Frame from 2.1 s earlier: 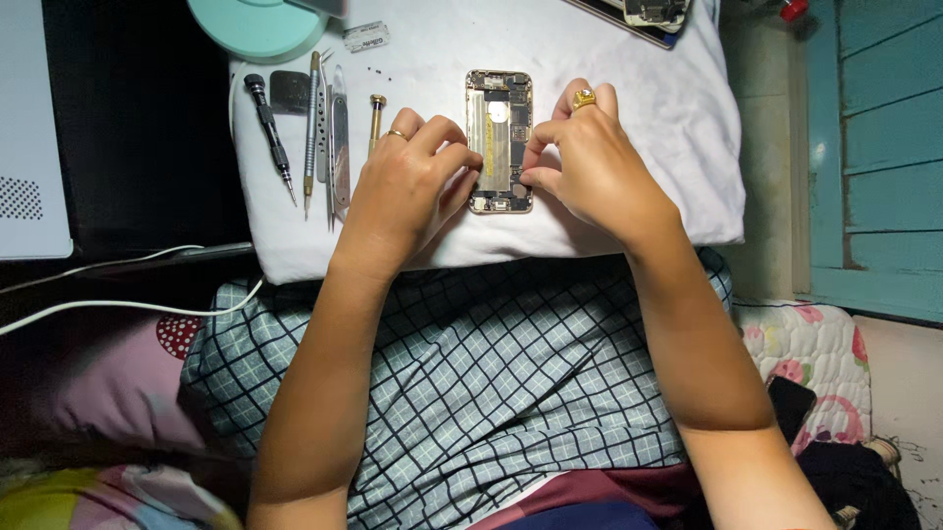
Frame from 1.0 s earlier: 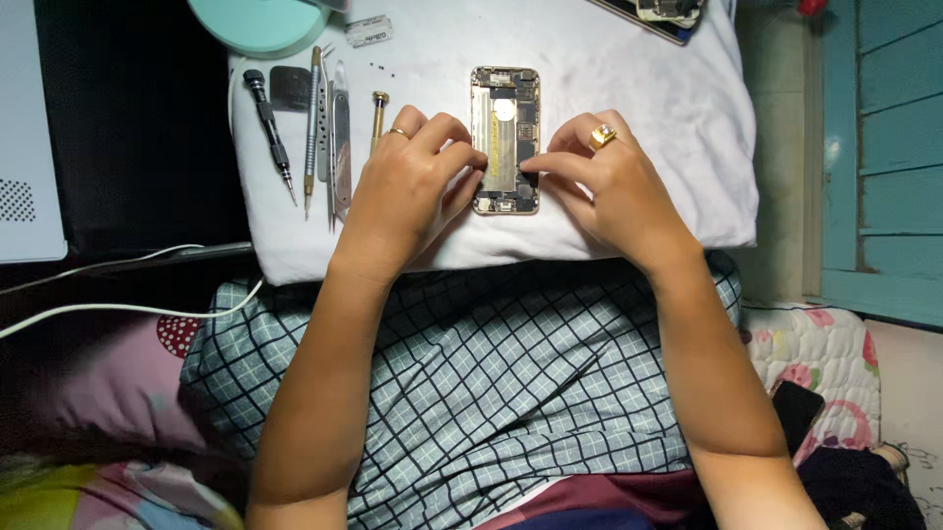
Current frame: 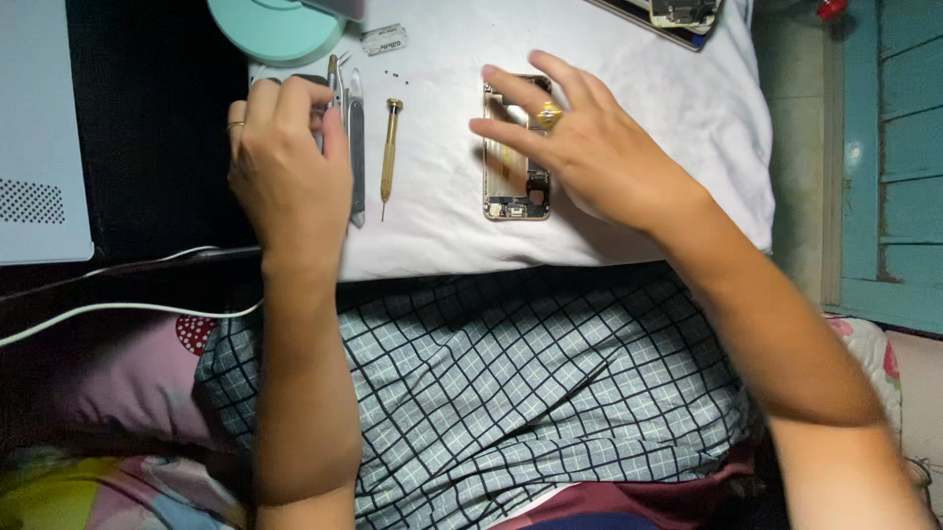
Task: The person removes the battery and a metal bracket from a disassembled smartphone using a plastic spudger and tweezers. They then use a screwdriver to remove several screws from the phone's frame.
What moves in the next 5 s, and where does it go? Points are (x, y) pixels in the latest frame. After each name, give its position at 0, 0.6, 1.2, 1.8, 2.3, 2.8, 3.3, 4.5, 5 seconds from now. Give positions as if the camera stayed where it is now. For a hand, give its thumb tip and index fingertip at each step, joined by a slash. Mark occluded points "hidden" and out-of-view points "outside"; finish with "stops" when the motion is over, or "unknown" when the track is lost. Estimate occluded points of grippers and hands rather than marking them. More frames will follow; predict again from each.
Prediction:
opened gold smartphone frame: (516, 150) (528, 167) (534, 159) (533, 144) stops
curved metal tweezers: (340, 81) (349, 96) (332, 77) (482, 176) (479, 194) (482, 194) (505, 192) hidden (507, 187)
left hand: (332, 115)/(331, 104) (358, 95)/(340, 90) (338, 75)/(340, 88) (487, 179)/(476, 179) (494, 193)/(477, 189) (502, 190)/(480, 195) stops
right hand: (563, 141)/(484, 126) (568, 179)/(520, 120) (557, 187)/(534, 128) (535, 182)/(529, 154) (539, 189)/(530, 199) (542, 186)/(530, 198) (544, 183)/(530, 199) (545, 182)/(530, 199) (538, 187)/(529, 200)

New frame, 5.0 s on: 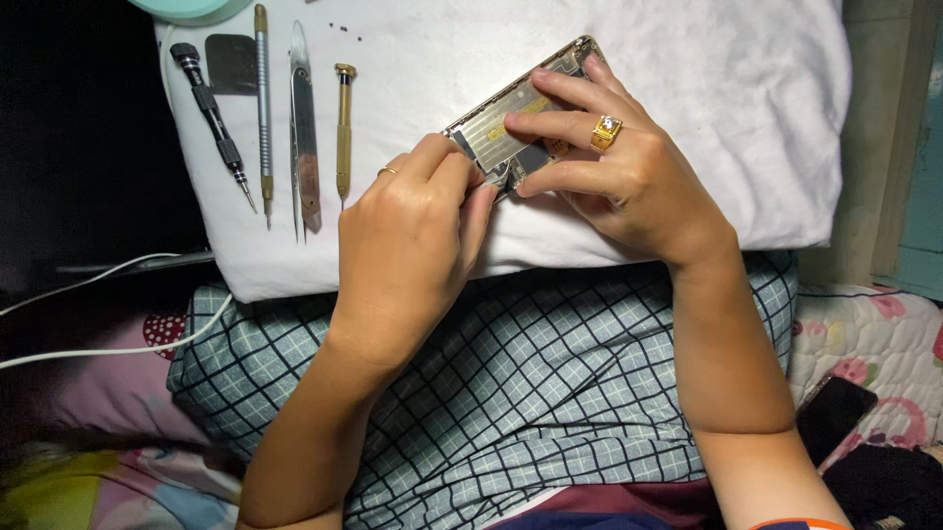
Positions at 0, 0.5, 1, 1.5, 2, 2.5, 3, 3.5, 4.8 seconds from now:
opened gold smartphone frame: (522, 119) (522, 119) (521, 118) (522, 118) (524, 120) (528, 121) (554, 114) (556, 113) (549, 106)
curved metal tweezers: (491, 178) (492, 171) (502, 184) (499, 176) (478, 171) (440, 144) (298, 30) (276, 87) (276, 87)
gold screwdriver: (343, 137) (343, 137) (343, 137) (343, 137) (343, 137) (343, 137) (343, 137) (343, 137) (457, 96)
left hand: (489, 185)/(459, 198) (489, 174)/(461, 188) (470, 179)/(465, 208) (493, 172)/(458, 194) (477, 169)/(444, 182) (444, 155)/(443, 134) (328, 97)/(317, 39) (324, 113)/(295, 110) (476, 117)/(435, 53)
right hand: (531, 176)/(521, 191) (534, 172)/(520, 192) (542, 163)/(521, 191) (534, 170)/(523, 189) (536, 172)/(522, 190) (531, 168)/(531, 167) (534, 209)/(532, 111) (519, 219)/(581, 29) (519, 211)/(569, 33)

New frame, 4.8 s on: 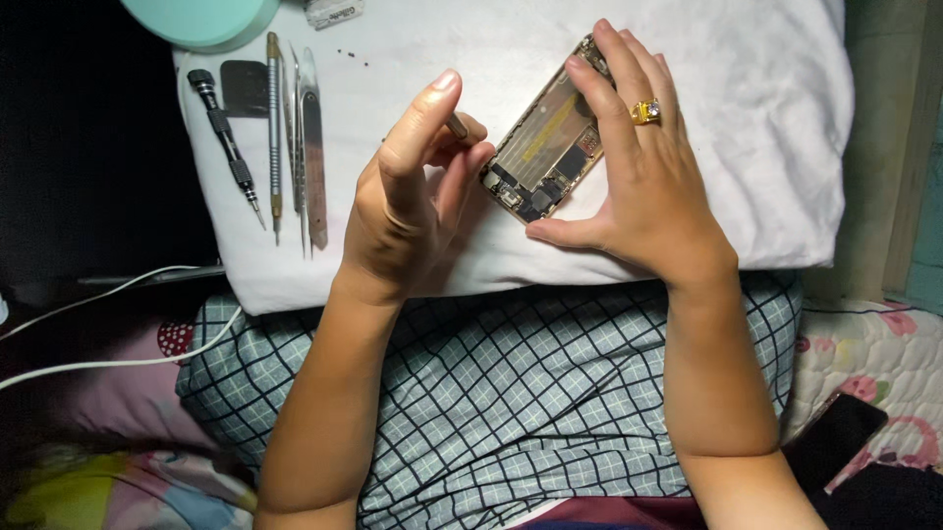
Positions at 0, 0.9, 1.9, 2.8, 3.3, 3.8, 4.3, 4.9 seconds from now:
gold screwdriver: (460, 131) hidden (488, 155) (487, 148) (278, 61) (289, 49) (252, 65) (277, 52)
left hand: (480, 145)/(439, 92) (483, 158)/(496, 124) (483, 147)/(491, 109) (483, 151)/(486, 101) (323, 66)/(298, 53) (321, 64)/(303, 44) (296, 63)/(272, 44) (301, 64)/(291, 44)

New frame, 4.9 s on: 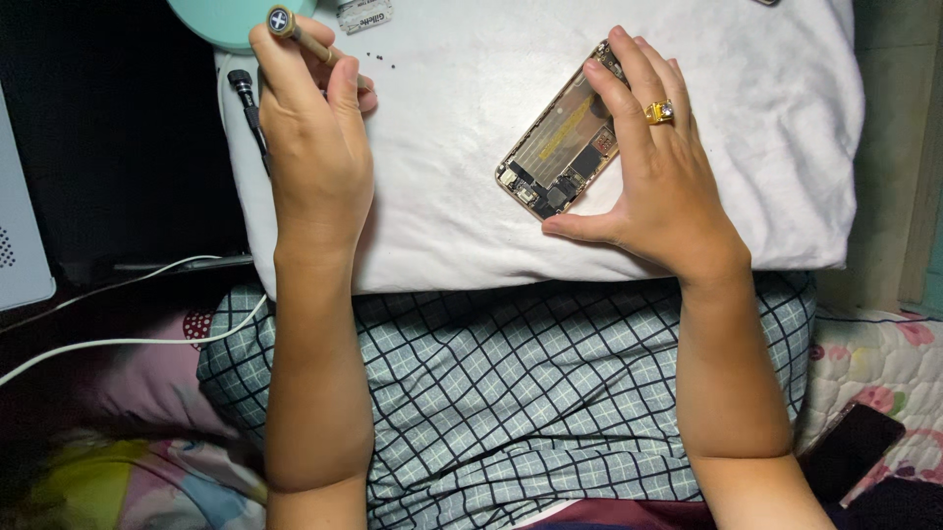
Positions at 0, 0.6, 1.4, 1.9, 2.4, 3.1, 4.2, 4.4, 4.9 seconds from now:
gold screwdriver: (315, 49) (259, 53) (528, 164) hidden hidden hidden hidden hidden (347, 65)
left hand: (335, 62)/(327, 42) (298, 56)/(280, 40) (520, 177)/(514, 143) (542, 194)/(556, 157) (524, 162)/(536, 131) (526, 160)/(534, 126) (525, 161)/(538, 120) (526, 163)/(531, 115) (395, 73)/(364, 51)
right hand: (539, 227)/(588, 68) (538, 228)/(588, 69) (534, 209)/(585, 66) (537, 212)/(590, 65) (531, 215)/(601, 57) (534, 213)/(599, 64) (539, 212)/(597, 66) (539, 207)/(597, 65) (540, 219)/(598, 64)

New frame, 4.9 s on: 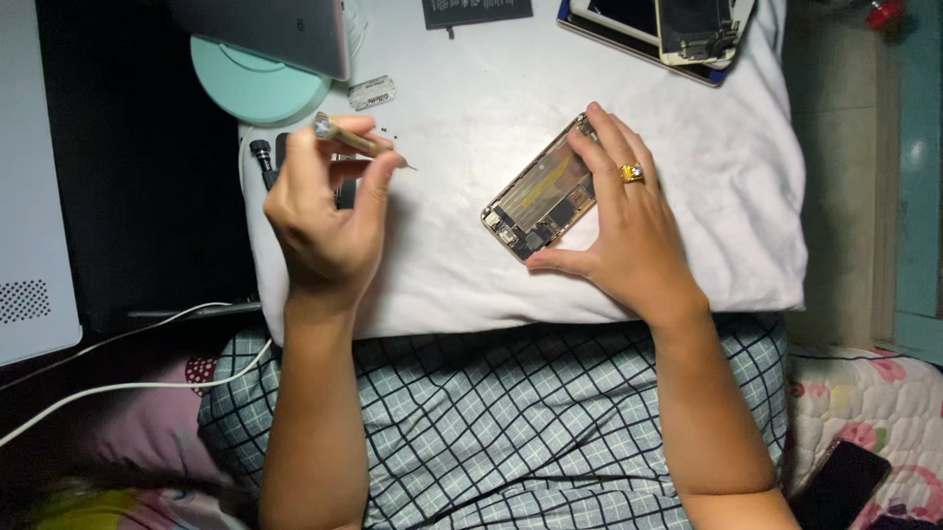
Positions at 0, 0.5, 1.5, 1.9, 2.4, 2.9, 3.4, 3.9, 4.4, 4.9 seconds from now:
gold screwdriver: (358, 143) (501, 203) hidden hidden (377, 140) (338, 126) (319, 128) (434, 228) (437, 241) (437, 241)
left hand: (399, 148)/(373, 132) (500, 220)/(487, 188) (506, 221)/(517, 192) (504, 224)/(504, 194) (392, 158)/(369, 129) (345, 136)/(334, 121) (330, 138)/(317, 124) (428, 242)/(415, 228) (324, 195)/(317, 202) (311, 190)/(305, 205)

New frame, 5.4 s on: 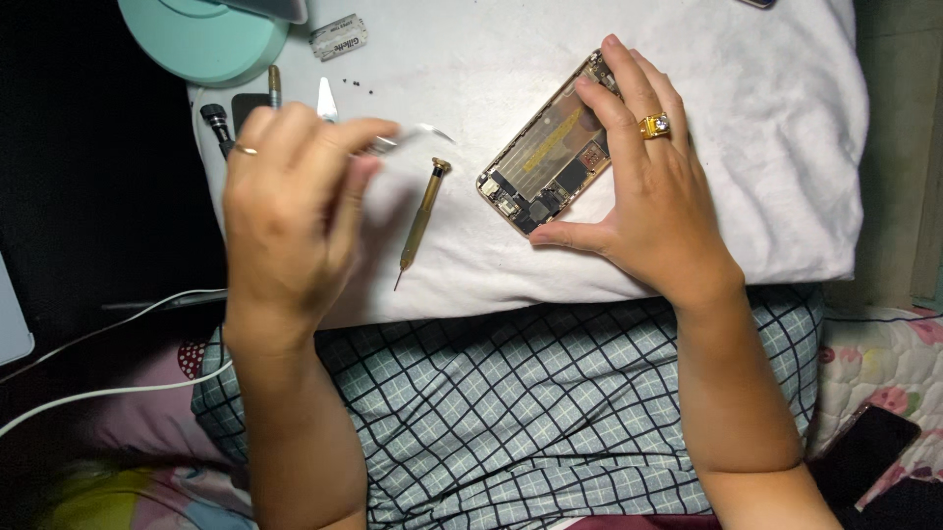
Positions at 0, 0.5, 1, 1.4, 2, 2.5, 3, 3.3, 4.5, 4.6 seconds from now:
curved metal tweezers: (377, 144) (425, 162) (429, 150) (429, 144) (412, 137) (287, 109) (288, 113) (288, 111) (293, 139) (296, 145)
small metal bracket: (489, 185) (489, 185) (488, 181) (492, 176) (478, 149) (368, 106) stops
left hand: (375, 158)/(387, 133) (448, 169)/(465, 158) (453, 158)/(469, 156) (455, 153)/(467, 154) (411, 142)/(421, 121) (301, 102)/(310, 97) (295, 107)/(308, 102) (299, 110)/(309, 103) (343, 154)/(293, 161) (350, 157)/(295, 160)

